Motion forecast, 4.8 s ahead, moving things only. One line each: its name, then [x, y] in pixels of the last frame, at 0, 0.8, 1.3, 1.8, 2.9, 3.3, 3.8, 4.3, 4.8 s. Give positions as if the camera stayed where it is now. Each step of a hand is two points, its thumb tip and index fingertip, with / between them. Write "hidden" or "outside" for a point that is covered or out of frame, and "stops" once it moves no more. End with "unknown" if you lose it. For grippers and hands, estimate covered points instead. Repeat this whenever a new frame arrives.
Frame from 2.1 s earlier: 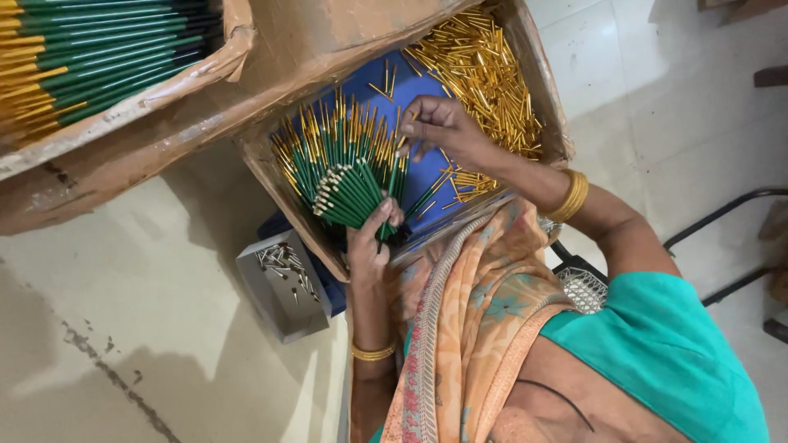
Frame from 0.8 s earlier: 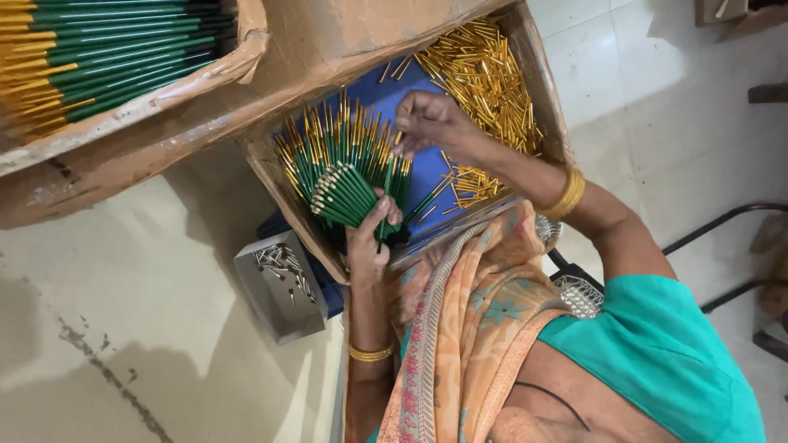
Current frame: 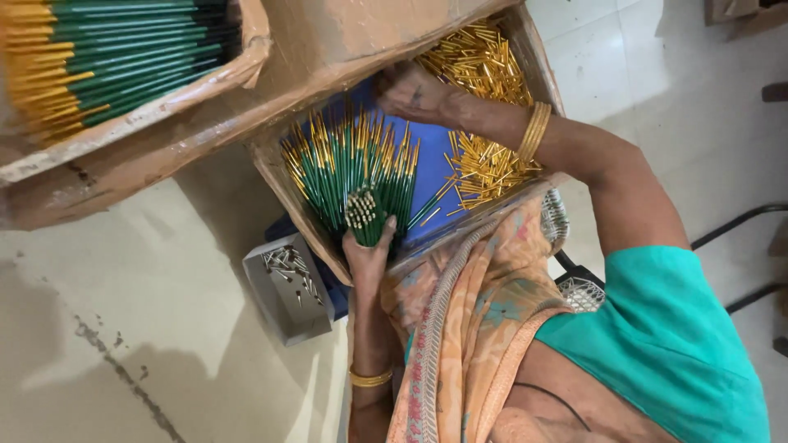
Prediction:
bundle of green brush handles: [363, 215] [355, 206] [394, 216] [352, 205] [367, 222] [355, 204] [370, 207] [367, 219] [360, 204]
gold ferrule: hidden hidden hidden hidden hidden [423, 137] [420, 165] hidden hidden
left hand: [392, 220]/[383, 217] [394, 213]/[395, 214] [402, 222]/[392, 214] [383, 211]/[371, 198] [395, 227]/[385, 223] [393, 211]/[392, 203] [408, 210]/[401, 202] [395, 225]/[388, 221] [397, 212]/[394, 207]
right hand: [390, 97]/[396, 96] [411, 143]/[410, 148] [415, 140]/[411, 142] [412, 92]/[406, 79] [450, 143]/[444, 137] [424, 134]/[426, 133] [423, 151]/[427, 153] [443, 118]/[434, 105] [419, 145]/[417, 147]

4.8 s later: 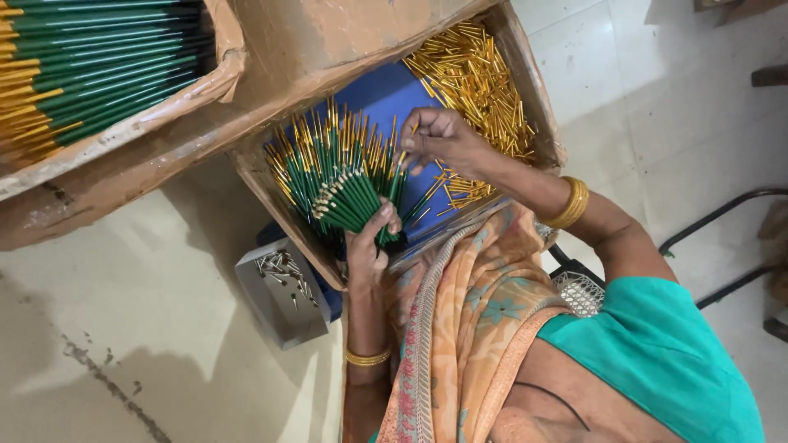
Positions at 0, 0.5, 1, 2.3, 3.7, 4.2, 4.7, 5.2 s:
bundle of green brush handles: [350, 202] [367, 219] [336, 204] [330, 213] [345, 216] [346, 199] [359, 217] [346, 197]
left hand: [387, 208]/[385, 203] [382, 218]/[373, 213] [376, 209]/[371, 200] [360, 212]/[355, 205] [376, 217]/[369, 210] [380, 207]/[380, 199] [385, 219]/[373, 213] [384, 202]/[382, 199]
right hand: [407, 139]/[405, 142] [400, 109]/[386, 94] [388, 120]/[383, 122] [420, 72]/[412, 57] [380, 97]/[381, 83] [395, 141]/[395, 148] [418, 97]/[420, 91] [401, 119]/[399, 123]

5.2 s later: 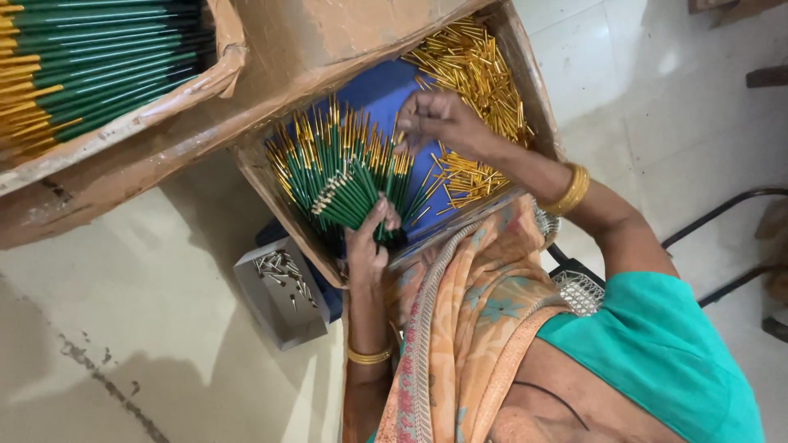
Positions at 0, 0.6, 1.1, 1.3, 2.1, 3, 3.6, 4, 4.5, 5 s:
bundle of green brush handles: [348, 198] [378, 210] [339, 205] [338, 197] [373, 210] [347, 203] [337, 204] [331, 198] [360, 200] [345, 204]
left hand: [386, 203]/[385, 200] [393, 207]/[383, 200] [370, 203]/[357, 194] [377, 199]/[370, 192] [388, 207]/[380, 201] [386, 197]/[381, 190] [365, 204]/[358, 202] [372, 195]/[368, 186] [387, 197]/[380, 187] [373, 209]/[368, 203]
right hand: [403, 121]/[402, 124] [406, 151]/[408, 156] [402, 62]/[397, 41] [410, 80]/[416, 76] [389, 127]/[386, 115] [393, 141]/[397, 143] [404, 58]/[410, 56] [404, 84]/[400, 84] [400, 138]/[402, 143] [424, 78]/[428, 74]

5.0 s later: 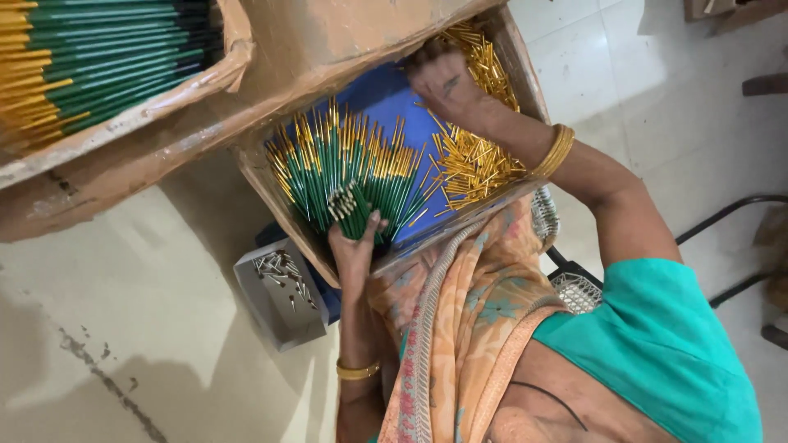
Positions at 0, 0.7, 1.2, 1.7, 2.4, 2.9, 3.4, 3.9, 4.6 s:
bundle of green brush handles: [348, 209] [348, 194] [367, 214] [348, 201] [368, 212] [341, 202] [327, 209] [326, 207] [345, 205]
left hand: [376, 214]/[370, 208] [382, 201]/[382, 195] [389, 208]/[381, 209] [384, 204]/[377, 191] [386, 207]/[377, 215] [379, 203]/[375, 197] [360, 207]/[354, 200] [361, 205]/[359, 202] [378, 210]/[380, 206]
right hand: [426, 87]/[429, 82] [408, 131]/[406, 131] [404, 129]/[399, 132] [405, 100]/[402, 97] [395, 138]/[400, 140] [393, 91]/[401, 91] [398, 138]/[371, 134] [388, 115]/[397, 105] [394, 143]/[392, 147]

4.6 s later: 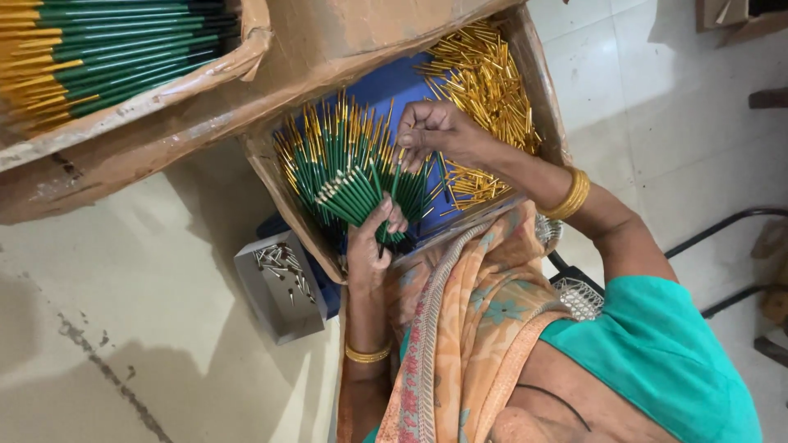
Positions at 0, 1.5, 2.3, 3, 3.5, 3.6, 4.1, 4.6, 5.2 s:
bundle of green brush handles: [352, 197] [357, 188] [402, 209] [355, 185] [364, 175] [365, 175] [366, 202] [358, 180] [379, 201]
left hand: [386, 204]/[388, 200] [393, 199]/[392, 185] [405, 211]/[400, 201] [389, 191]/[386, 176] [397, 185]/[399, 174] [399, 187]/[401, 176] [389, 207]/[383, 202] [393, 190]/[393, 176] [395, 200]/[390, 198]
right hand: [405, 137]/[403, 141] [418, 110]/[417, 107] [421, 145]/[429, 148] [443, 67]/[441, 67] [427, 114]/[425, 114] [425, 122]/[426, 123] [425, 82]/[432, 88] [415, 119]/[412, 120] [406, 125]/[420, 135]

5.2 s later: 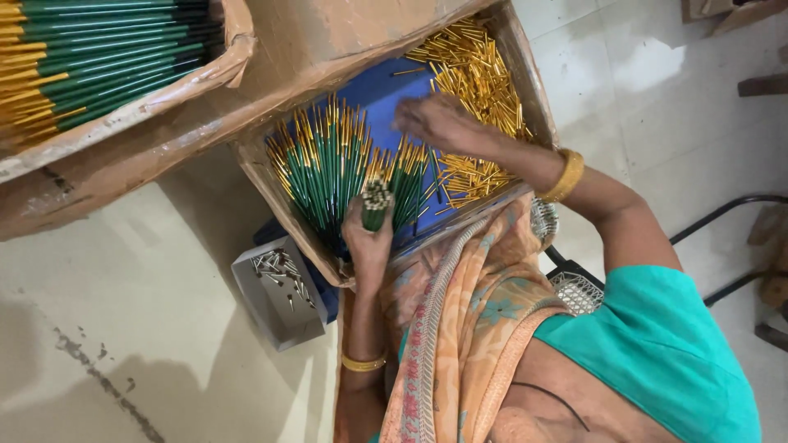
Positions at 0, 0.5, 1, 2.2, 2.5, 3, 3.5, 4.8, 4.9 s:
bundle of green brush handles: [374, 206] [343, 193] [369, 203] [355, 189] [381, 203] [344, 199] [377, 204] [371, 209] [386, 211]
gold ferrule: hidden [393, 126] [402, 147] hidden hidden hidden hidden hidden hidden
left hand: [390, 204]/[385, 202] [383, 200]/[380, 187] [391, 196]/[383, 188] [387, 198]/[390, 185] [392, 204]/[382, 196] [375, 205]/[378, 193] [377, 206]/[374, 194] [386, 197]/[384, 193] [385, 208]/[381, 196]
right hand: [399, 129]/[413, 138] [393, 115]/[394, 117] [399, 135]/[404, 141] [404, 130]/[404, 134] [395, 145]/[399, 149] [384, 141]/[382, 141] [392, 129]/[394, 133] [393, 141]/[396, 144] [392, 144]/[398, 145]

